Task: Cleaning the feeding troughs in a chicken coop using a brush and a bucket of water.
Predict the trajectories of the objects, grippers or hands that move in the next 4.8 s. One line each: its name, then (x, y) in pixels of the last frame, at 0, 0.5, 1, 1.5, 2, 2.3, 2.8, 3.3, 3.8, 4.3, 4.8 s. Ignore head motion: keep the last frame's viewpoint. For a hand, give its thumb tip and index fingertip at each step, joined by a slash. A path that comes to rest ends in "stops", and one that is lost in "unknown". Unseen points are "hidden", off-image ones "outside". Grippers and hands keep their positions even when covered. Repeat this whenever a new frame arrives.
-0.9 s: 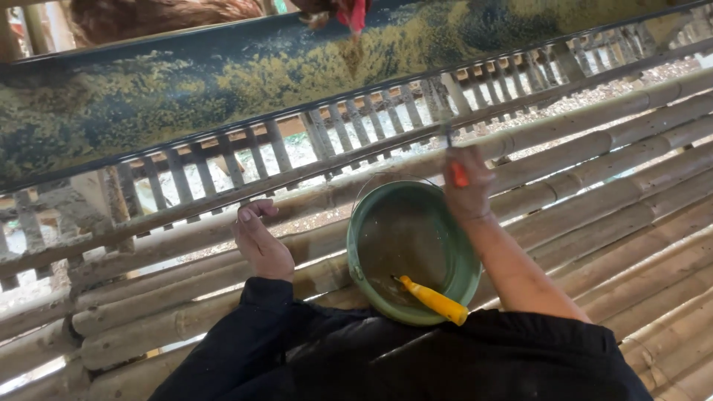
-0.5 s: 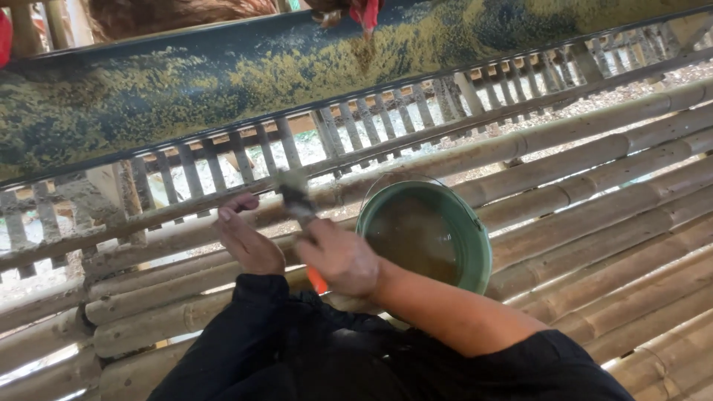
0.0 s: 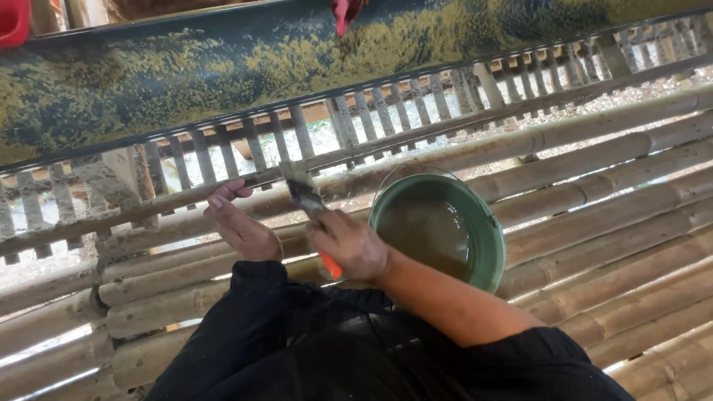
paintbrush with orange handle: (313, 216) (286, 225) (327, 200) (397, 178) (479, 154) (464, 156) (472, 156) (539, 136) (500, 208) (599, 175) (585, 131)
left hand: (208, 205)/(240, 185) (196, 202)/(233, 182) (203, 200)/(240, 184) (285, 204)/(316, 194) (298, 203)/(326, 194) (297, 200)/(327, 191) (315, 207)/(347, 202) (378, 224)/(388, 218) (397, 208)/(401, 200) (416, 207)/(406, 198) (522, 210)/(506, 196)
right hand: (321, 239)/(318, 234) (289, 252)/(288, 250) (329, 221)/(323, 218) (394, 199)/(387, 190) (466, 174)/(466, 166) (461, 165)/(458, 163) (465, 165)/(469, 160) (532, 144)/(533, 144) (526, 211)/(510, 204) (599, 175)/(602, 168) (587, 133)/(594, 130)

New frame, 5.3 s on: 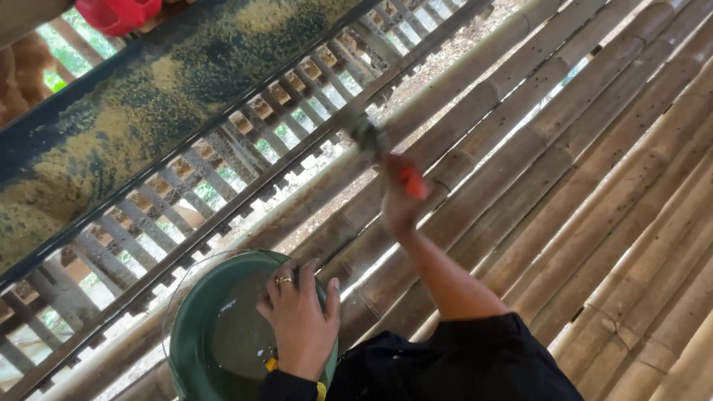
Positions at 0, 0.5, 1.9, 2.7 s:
paintbrush with orange handle: (388, 157) (350, 167) (364, 165) (317, 206)
left hand: (333, 284)/(317, 268) (311, 291)/(299, 276) (296, 293)/(286, 281) (255, 333)/(248, 316)
right hand: (407, 172)/(393, 159) (343, 167)/(346, 166) (368, 161)/(372, 166) (317, 210)/(319, 208)

